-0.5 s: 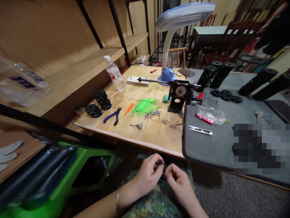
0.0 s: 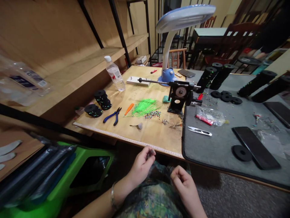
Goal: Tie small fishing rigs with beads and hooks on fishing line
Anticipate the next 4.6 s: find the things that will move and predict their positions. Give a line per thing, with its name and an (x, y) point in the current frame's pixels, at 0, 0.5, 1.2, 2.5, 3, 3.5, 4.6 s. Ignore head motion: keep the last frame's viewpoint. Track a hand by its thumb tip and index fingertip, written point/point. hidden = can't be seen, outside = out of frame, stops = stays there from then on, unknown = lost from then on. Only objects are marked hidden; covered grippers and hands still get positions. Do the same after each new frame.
thin fishing line rig: (163, 166) (169, 170) (164, 170) hidden hidden (177, 168) (164, 172)
tiny metal swivel: hidden hidden hidden hidden hidden (168, 123) (164, 169)
left hand: (155, 156)/(155, 157) (167, 169)/(167, 168) (164, 168)/(165, 172) (161, 119)/(163, 120) (167, 123)/(166, 125) (166, 121)/(167, 124) (166, 166)/(162, 161)
right hand: (171, 174)/(174, 180) (169, 172)/(172, 179) (165, 171)/(162, 164) unknown

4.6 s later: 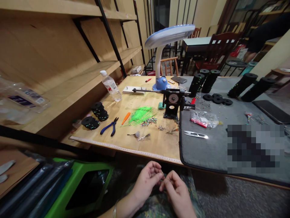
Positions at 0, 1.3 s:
left hand: (165, 173)/(161, 169) (160, 177)/(163, 168)

